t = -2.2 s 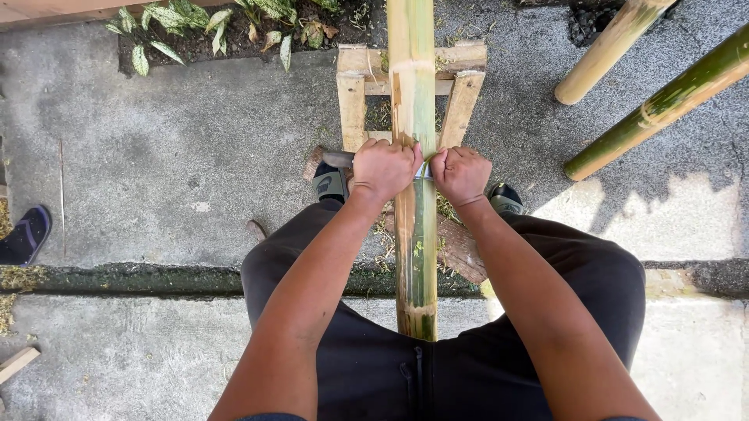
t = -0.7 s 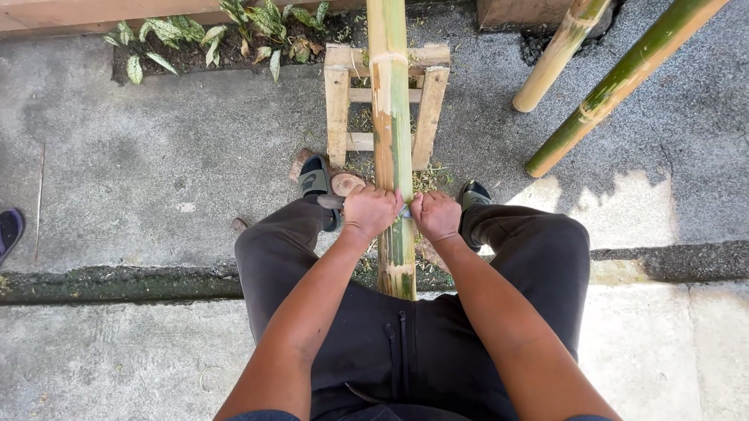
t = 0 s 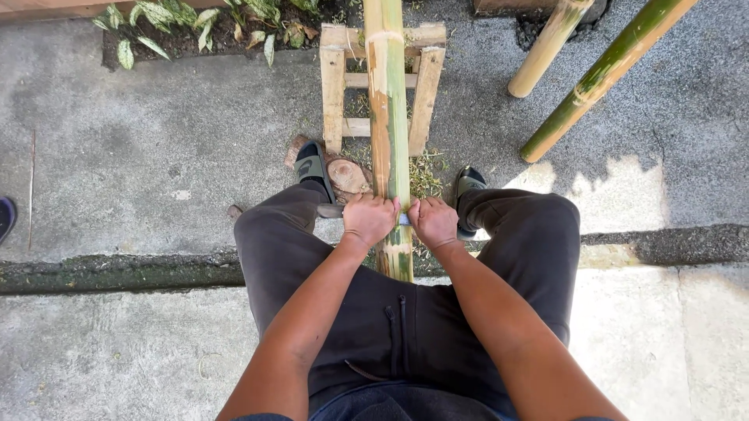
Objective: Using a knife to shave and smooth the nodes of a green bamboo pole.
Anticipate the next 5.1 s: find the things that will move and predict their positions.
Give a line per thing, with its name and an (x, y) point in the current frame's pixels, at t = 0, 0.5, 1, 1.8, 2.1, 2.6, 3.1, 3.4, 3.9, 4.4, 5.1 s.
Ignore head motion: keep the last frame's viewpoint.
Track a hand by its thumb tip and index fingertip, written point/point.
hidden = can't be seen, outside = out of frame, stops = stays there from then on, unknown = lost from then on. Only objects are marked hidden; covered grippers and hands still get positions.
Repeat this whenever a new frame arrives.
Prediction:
large knife with dark handle: (397, 218) (402, 226) (407, 113) (401, 63) (401, 64) (403, 68) stops
left hand: (398, 199)/(384, 213) (403, 209)/(388, 226) (408, 92)/(388, 113) (408, 75)/(388, 68) (410, 74)/(389, 69) (411, 79)/(392, 75) stops
right hand: (415, 201)/(421, 211) (420, 210)/(428, 220) (423, 119)/(427, 116) (422, 75)/(427, 69) (424, 72)/(428, 67) (423, 78)/(428, 71) (423, 77)/(427, 70) (423, 77)/(427, 70) (419, 80)/(428, 79) stops

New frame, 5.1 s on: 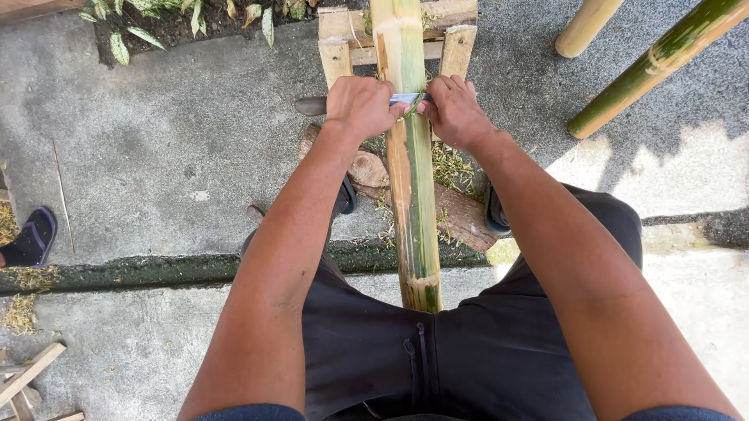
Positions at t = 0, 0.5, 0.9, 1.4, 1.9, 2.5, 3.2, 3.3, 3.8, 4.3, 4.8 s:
large knife with dark handle: (396, 99) (395, 103) (398, 123) (405, 181) (397, 103) (400, 129) (403, 159) (406, 177) (405, 197) (405, 202) (404, 194)
left hand: (405, 109)/(382, 106) (406, 113)/(381, 107) (409, 132)/(384, 134) (411, 190)/(387, 189) (407, 110)/(386, 107) (411, 137)/(388, 135) (411, 171)/(393, 169) (410, 186)/(391, 184) (414, 206)/(395, 201) (415, 213)/(391, 208) (411, 201)/(392, 194)
right hand: (419, 104)/(431, 101) (420, 107)/(430, 103) (423, 126)/(429, 124) (423, 187)/(435, 183) (422, 108)/(430, 103) (424, 135)/(432, 127) (428, 164)/(436, 158) (430, 180)/(437, 178) (427, 203)/(437, 198) (427, 208)/(436, 204) (425, 199)/(435, 196)

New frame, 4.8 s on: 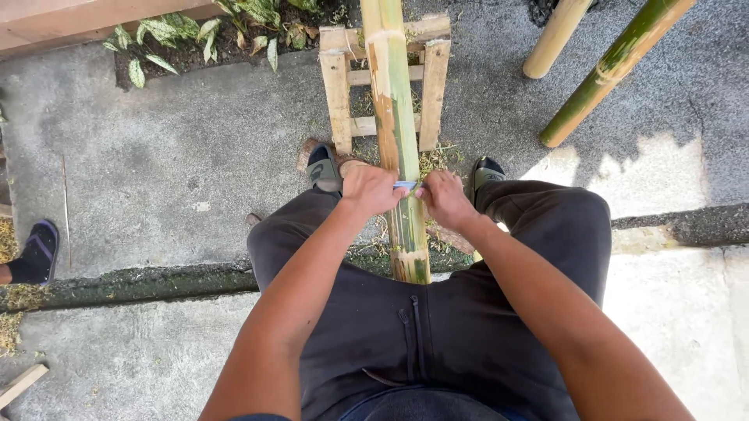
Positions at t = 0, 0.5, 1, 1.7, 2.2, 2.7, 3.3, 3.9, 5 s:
large knife with dark handle: (399, 185) (403, 203) (403, 206) (402, 226) (402, 220) (403, 224) (404, 232) (408, 238) (390, 174)
left hand: (406, 188)/(389, 185) (411, 209)/(391, 208) (410, 213)/(391, 212) (410, 233)/(393, 230) (409, 232)/(394, 230) (409, 237)/(393, 235) (409, 243)/(394, 241) (412, 245)/(394, 245) (399, 178)/(384, 180)
right hand: (417, 190)/(426, 189) (421, 208)/(427, 200) (421, 211)/(430, 208) (421, 231)/(430, 225) (421, 225)/(431, 220) (422, 230)/(432, 227) (423, 237)/(432, 232) (425, 245)/(436, 243) (414, 181)/(421, 176)

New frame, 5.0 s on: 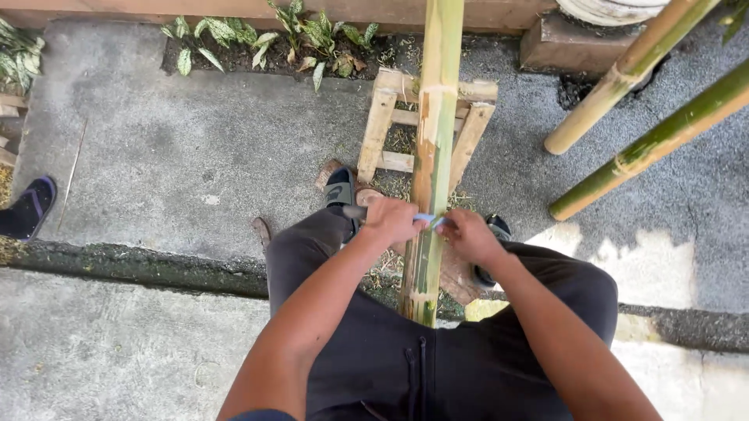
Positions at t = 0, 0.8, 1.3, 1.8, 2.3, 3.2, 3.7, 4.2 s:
large knife with dark handle: (418, 218) (425, 129) (425, 132) (426, 133) (427, 130) (428, 130) (425, 152) (420, 184)
left hand: (427, 223)/(410, 222) (432, 139)/(414, 137) (432, 141)/(411, 140) (433, 143)/(412, 140) (434, 141)/(412, 138) (434, 140)/(416, 136) (431, 159)/(413, 157) (427, 192)/(411, 190)
right hand: (439, 229)/(446, 226) (442, 142)/(453, 139) (443, 145)/(452, 142) (443, 145)/(452, 142) (443, 145)/(452, 142) (447, 145)/(454, 143) (444, 163)/(450, 158) (440, 196)/(447, 191)

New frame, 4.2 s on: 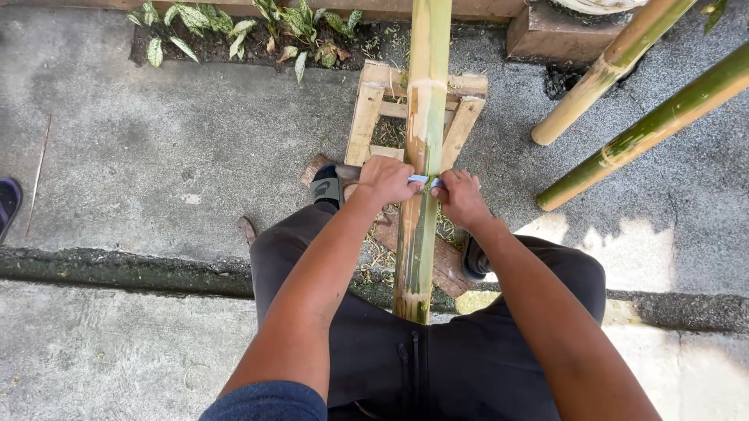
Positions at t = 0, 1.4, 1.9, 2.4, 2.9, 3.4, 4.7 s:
large knife with dark handle: (413, 179) (409, 273) (423, 136) (421, 117) (416, 168) (407, 238) (417, 180)
left hand: (421, 187)/(404, 185) (418, 281)/(401, 274) (432, 142)/(417, 142) (430, 123)/(412, 123) (427, 172)/(410, 170) (416, 244)/(398, 241) (428, 185)/(409, 185)
right hand: (434, 191)/(441, 185) (430, 283)/(437, 277) (443, 146)/(450, 146) (443, 128)/(449, 122) (440, 179)/(444, 173) (431, 247)/(434, 240) (439, 191)/(445, 186)

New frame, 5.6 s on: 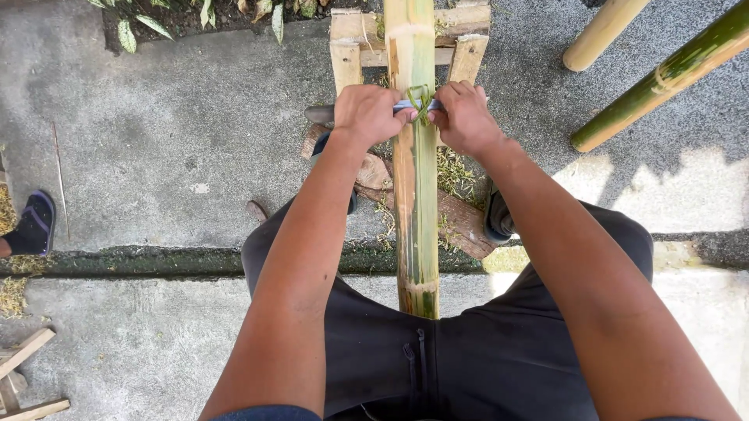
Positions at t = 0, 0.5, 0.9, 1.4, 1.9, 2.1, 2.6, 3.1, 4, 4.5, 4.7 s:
large knife with dark handle: (400, 106) (402, 132) (403, 171) (407, 224) (406, 247) (406, 270) (407, 278) (408, 125) (409, 153) (409, 161) (408, 163)
left hand: (414, 116)/(394, 118) (416, 141)/(395, 139) (417, 180)/(395, 177) (417, 233)/(398, 228) (416, 255)/(397, 252) (416, 281)/(397, 278) (416, 289)/(398, 282) (422, 134)/(402, 136) (418, 160)/(398, 159) (419, 170)/(398, 171) (420, 171)/(398, 172)
right hand: (433, 114)/(439, 108) (434, 141)/(439, 133) (434, 179)/(438, 171) (435, 232)/(439, 226) (433, 254)/(437, 247) (433, 275)/(437, 269) (432, 283)/(440, 275) (438, 135)/(443, 131) (436, 160)/(442, 153) (439, 168)/(443, 161) (438, 170)/(443, 163)

